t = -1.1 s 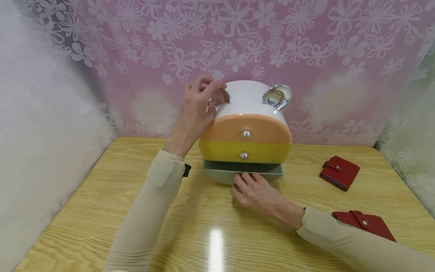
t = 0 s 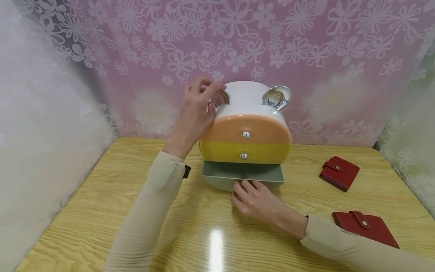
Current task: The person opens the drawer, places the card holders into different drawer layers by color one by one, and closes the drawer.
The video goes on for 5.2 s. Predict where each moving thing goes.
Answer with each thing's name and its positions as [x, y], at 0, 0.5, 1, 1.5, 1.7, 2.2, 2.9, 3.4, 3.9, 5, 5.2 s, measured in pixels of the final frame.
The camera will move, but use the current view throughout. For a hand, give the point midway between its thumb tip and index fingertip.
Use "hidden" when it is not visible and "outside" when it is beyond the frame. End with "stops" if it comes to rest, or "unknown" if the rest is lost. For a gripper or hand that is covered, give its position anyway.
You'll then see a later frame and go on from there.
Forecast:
red card holder with snap strap: [366, 229] [366, 229] [366, 229] [366, 229] [366, 229] [366, 229] [366, 229] [366, 229] [366, 229] [359, 226] [357, 225]
right hand: [242, 191] [241, 196] [240, 201] [241, 205] [242, 205] [249, 198] [268, 189] [287, 185] [309, 186] [338, 209] [335, 207]

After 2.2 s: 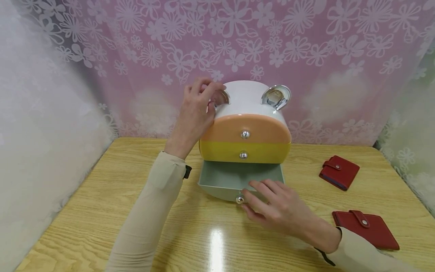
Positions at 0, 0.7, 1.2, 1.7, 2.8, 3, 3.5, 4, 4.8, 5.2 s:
red card holder with snap strap: [366, 230] [366, 230] [366, 230] [366, 230] [359, 227] [357, 226] [338, 202] [336, 203] [336, 207] [337, 201]
right hand: [248, 198] [267, 189] [287, 185] [309, 186] [338, 209] [335, 207] [321, 208] [327, 204] [326, 211] [330, 203]

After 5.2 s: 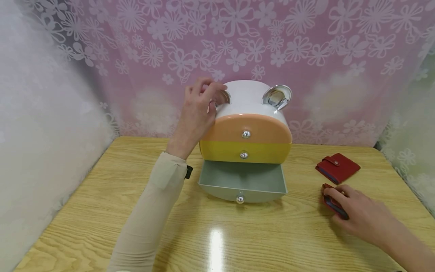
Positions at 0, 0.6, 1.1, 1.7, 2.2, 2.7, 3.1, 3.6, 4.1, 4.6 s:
red card holder with snap strap: [338, 202] [332, 195] [329, 188] [324, 180] [316, 178] [305, 176] [297, 175] [288, 177] [277, 179] [266, 179]
right hand: [331, 205] [337, 198] [339, 191] [341, 190] [333, 191] [323, 189] [314, 190] [305, 191] [294, 193] [280, 188]

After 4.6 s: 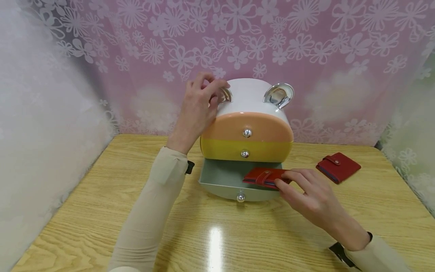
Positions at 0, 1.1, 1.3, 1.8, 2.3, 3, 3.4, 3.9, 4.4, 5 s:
red card holder with snap strap: [268, 178] [258, 176] [256, 176] [253, 177] [252, 178] [248, 179] stops
right hand: [281, 187] [267, 180] [267, 178] [267, 180] [269, 182] [273, 180] [279, 177] [292, 173] [304, 170] [313, 166]

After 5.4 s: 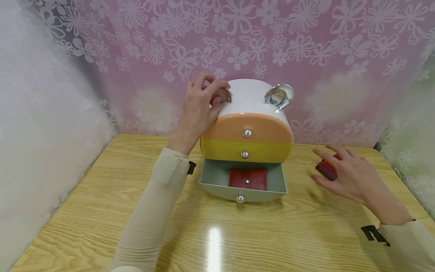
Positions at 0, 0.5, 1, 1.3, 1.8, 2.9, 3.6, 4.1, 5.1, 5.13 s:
right hand: [317, 165] [320, 165] [323, 164] [325, 165] [325, 167] [328, 169] [329, 180] [328, 171] [340, 170] [340, 170]

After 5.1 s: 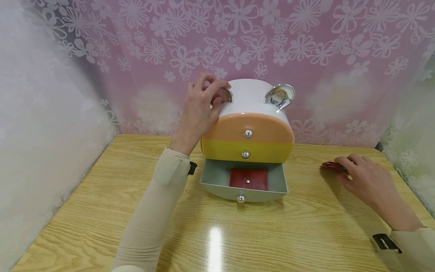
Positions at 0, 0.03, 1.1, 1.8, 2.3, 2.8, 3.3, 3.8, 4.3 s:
red card holder with snap strap: [337, 166] [337, 166] [332, 163] [321, 165] [309, 169] [297, 173] [287, 175] [280, 177] [272, 178]
right hand: [341, 170] [341, 170] [345, 169] [341, 175] [329, 182] [312, 187] [302, 188] [294, 190] [285, 190]

